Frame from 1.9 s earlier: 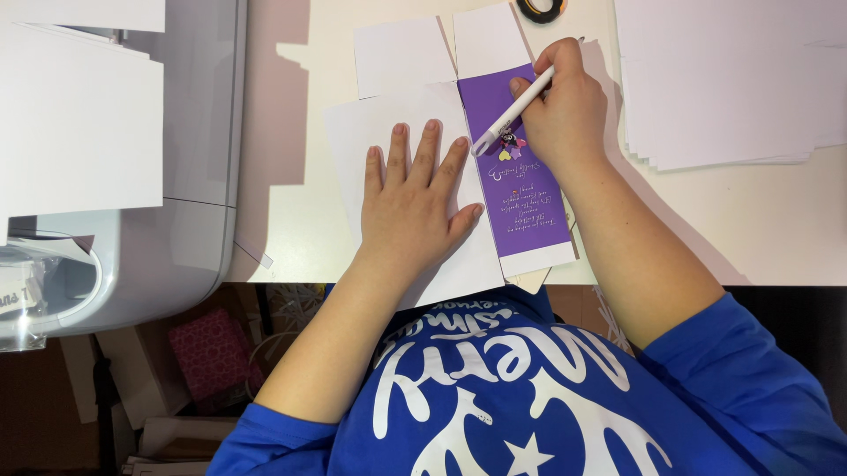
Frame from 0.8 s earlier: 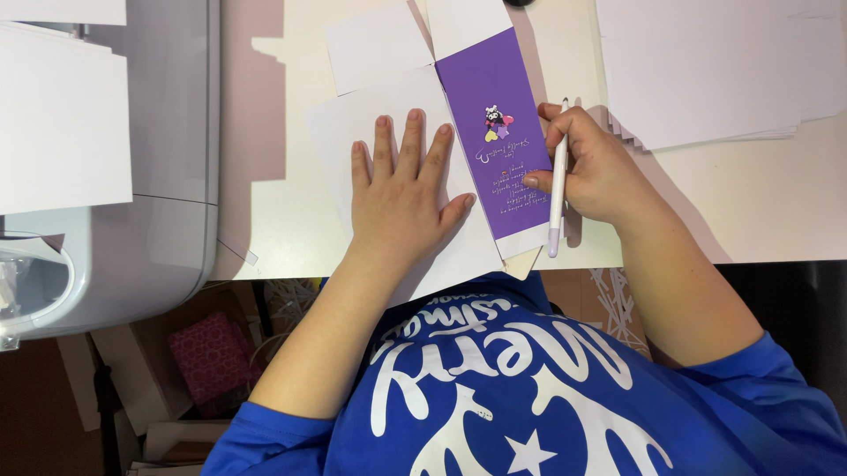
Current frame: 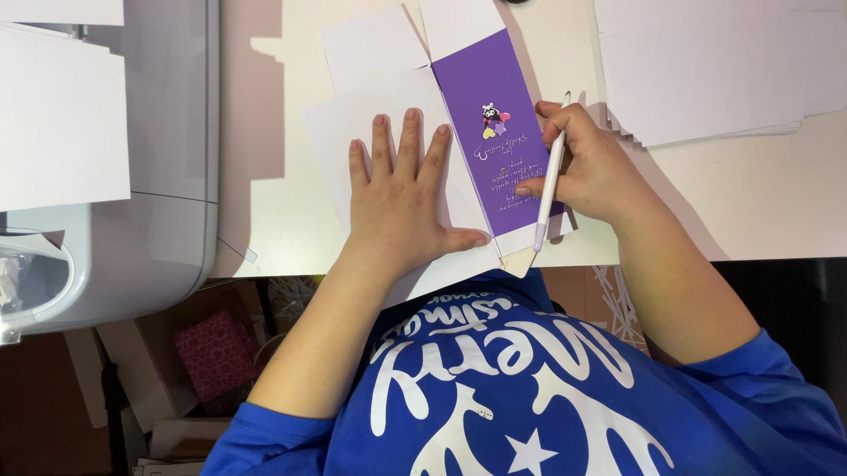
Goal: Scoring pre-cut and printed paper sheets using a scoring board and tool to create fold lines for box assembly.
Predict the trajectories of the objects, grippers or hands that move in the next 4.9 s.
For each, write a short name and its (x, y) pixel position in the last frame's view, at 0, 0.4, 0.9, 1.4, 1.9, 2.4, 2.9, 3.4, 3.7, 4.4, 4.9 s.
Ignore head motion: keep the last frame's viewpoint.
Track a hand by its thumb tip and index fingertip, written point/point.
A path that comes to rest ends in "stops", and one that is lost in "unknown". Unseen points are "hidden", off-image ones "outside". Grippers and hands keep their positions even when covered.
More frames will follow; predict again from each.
white Cricut scoring stylus: (552, 175) (552, 172) (510, 115) (502, 91) stops
right hand: (519, 196)/(552, 147) (517, 198)/(550, 145) (482, 104)/(522, 83) (494, 63)/(521, 60) stops

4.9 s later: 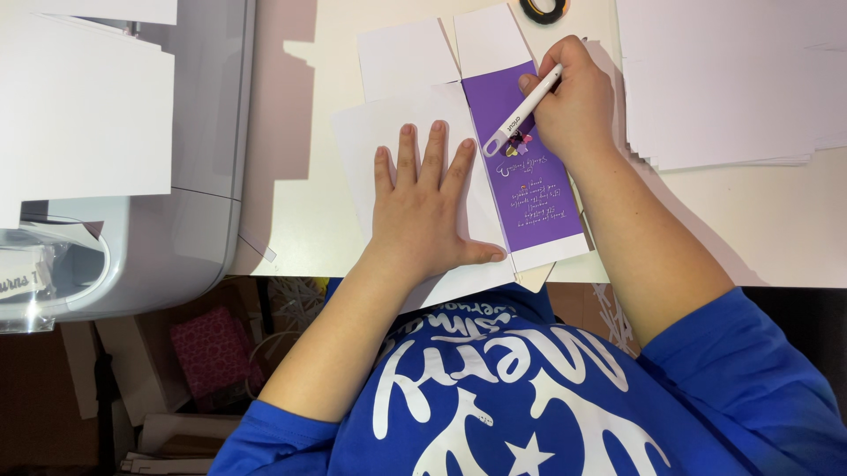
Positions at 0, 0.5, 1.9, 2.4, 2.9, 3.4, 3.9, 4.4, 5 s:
white Cricut scoring stylus: (525, 108) (524, 108) (572, 198) (572, 199) (572, 201) (524, 112) (524, 118) (520, 119) (529, 115)
right hand: (525, 81)/(544, 80) (525, 80)/(544, 81) (539, 188)/(571, 167) (543, 187)/(567, 168) (541, 191)/(565, 170) (521, 85)/(550, 91) (521, 90)/(549, 92) (519, 89)/(547, 91) (536, 83)/(549, 84)

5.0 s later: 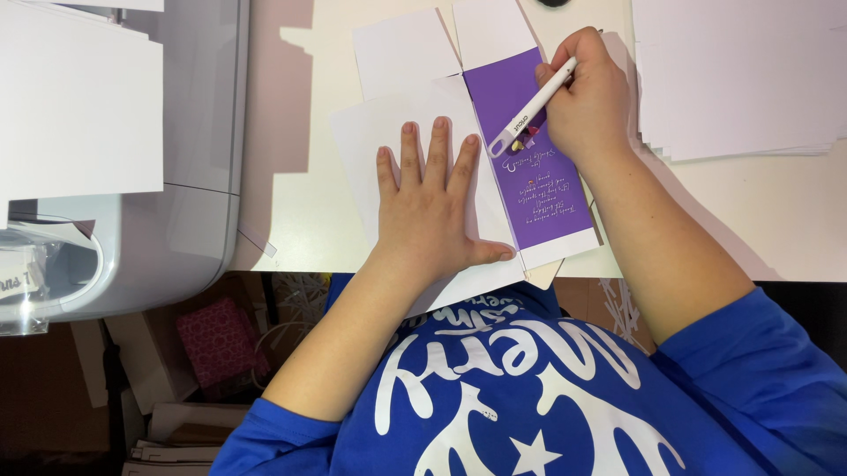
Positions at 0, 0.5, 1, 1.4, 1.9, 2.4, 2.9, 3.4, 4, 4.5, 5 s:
white Cricut scoring stylus: (536, 104) (533, 106) (533, 106) (532, 105) (568, 183) (582, 166) (542, 61) (526, 68) (534, 104) (578, 193) (631, 205)
purple and white printed box template: (496, 159) (496, 159) (496, 160) (496, 160) (484, 144) (484, 151) stops
plain white guide sheet: (426, 194) (426, 195) (426, 195) (426, 195) (414, 180) (414, 181) (419, 191) stops
left hand: (514, 254)/(471, 135) (513, 256)/(471, 134) (514, 255)/(470, 136) (514, 256)/(471, 136) (503, 240)/(457, 119) (502, 241)/(459, 122) (505, 238)/(458, 123) (475, 168)/(436, 94) stops
right hand: (543, 70)/(557, 72) (542, 71)/(555, 74) (540, 71)/(553, 74) (539, 70)/(554, 75) (542, 179)/(566, 148) (566, 139)/(585, 113) (472, 59)/(478, 58) (464, 64)/(468, 64) (479, 99)/(485, 105) (510, 183)/(517, 190) (537, 235)/(548, 240)

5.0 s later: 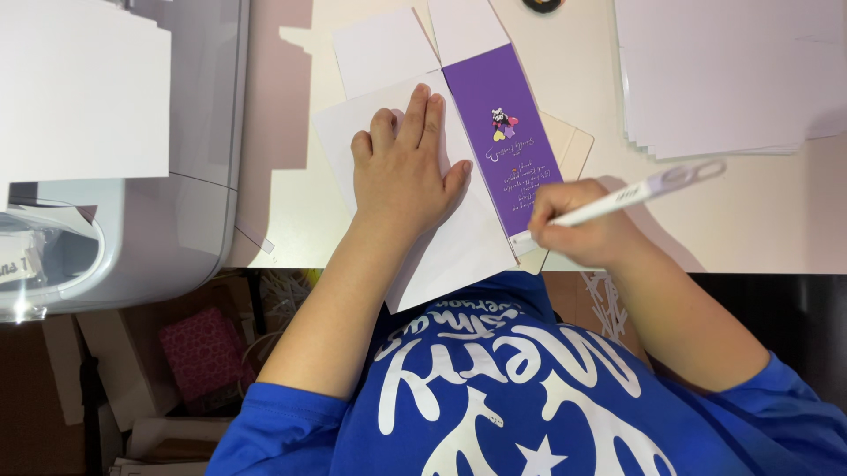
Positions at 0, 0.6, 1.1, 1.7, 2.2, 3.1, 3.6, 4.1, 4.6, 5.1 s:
white Cricut scoring stylus: (619, 201) (510, 77) (541, 158) (629, 249) (622, 268) (622, 239) (613, 244) (583, 234) (577, 239) (577, 240)
plain white guide sheet: (416, 190) (416, 190) (416, 190) (416, 190) (416, 190) (412, 191) (412, 187) (418, 182) (415, 174) (410, 156)
left hand: (466, 163)/(432, 97) (465, 165)/(430, 99) (465, 164)/(430, 98) (464, 161)/(433, 104) (463, 162)/(432, 104) (451, 149)/(416, 97) (492, 314)/(485, 194) (490, 279)/(495, 189) (501, 270)/(493, 181) (497, 238)/(488, 158)
right hand: (531, 232)/(542, 236) (457, 71)/(462, 76) (486, 142)/(496, 152) (541, 244)/(540, 247) (566, 235)/(569, 243) (557, 220)/(575, 199) (561, 215)/(573, 196) (566, 201)/(569, 178) (559, 203)/(560, 175) (558, 204)/(560, 180)

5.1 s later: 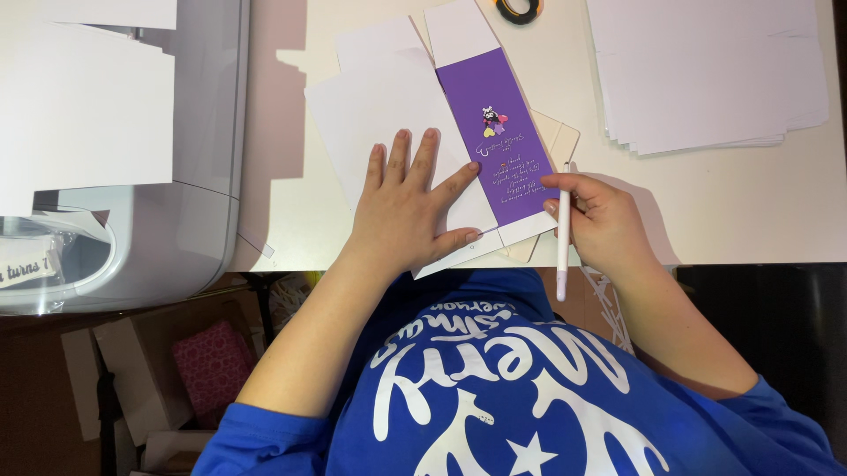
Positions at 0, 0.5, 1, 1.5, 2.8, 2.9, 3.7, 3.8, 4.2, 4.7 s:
white Cricut scoring stylus: (564, 235) (587, 169) (512, 55) (507, 96) (517, 110) (515, 119) (531, 114) (528, 113) (516, 123) (513, 124)
purple and white printed box template: (471, 147) (464, 127) (428, 129) (421, 138) (424, 140) (423, 144) (439, 130) (441, 127) (428, 133) (426, 134)
plain white guide sheet: (401, 163) (407, 163) (426, 205) (426, 209) (429, 209) (429, 212) (432, 200) (432, 199) (427, 207) (425, 208)
beige scoring board: (524, 247) (524, 239) (541, 230) (540, 234) (556, 230) stops
left hand: (484, 235)/(473, 160) (466, 209)/(460, 157) (468, 227)/(457, 167) (497, 284)/(462, 172) (515, 252)/(502, 171) (516, 257)/(501, 176) (512, 234)/(508, 175) (513, 231)/(508, 172) (508, 229)/(501, 169) (503, 234)/(500, 173)
right hand: (544, 202)/(545, 178) (560, 145)/(578, 123) (496, 40)/(516, 15) (506, 70)/(515, 57) (517, 83)/(525, 59) (513, 87)/(516, 74) (541, 84)/(551, 74) (533, 85)/(546, 75) (524, 93)/(531, 87) (515, 101)/(528, 89)

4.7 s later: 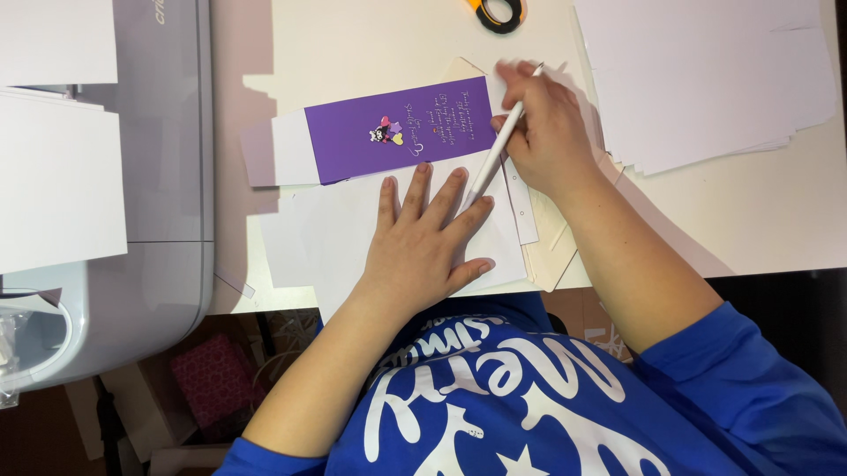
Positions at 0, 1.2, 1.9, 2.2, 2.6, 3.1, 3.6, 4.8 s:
white Cricut scoring stylus: (498, 145) (505, 166) (505, 163) (504, 160) (549, 204) (549, 208) stops
left hand: (492, 263)/(486, 199) (492, 260)/(472, 185) (493, 259)/(472, 184) (498, 243)/(480, 177) (495, 242)/(478, 178) stops
right hand: (499, 120)/(512, 109) (495, 121)/(509, 125) (493, 124)/(510, 125) (496, 125)/(508, 124) (514, 212)/(542, 168) (517, 229)/(540, 178) (522, 230)/(541, 181) (518, 237)/(531, 182)

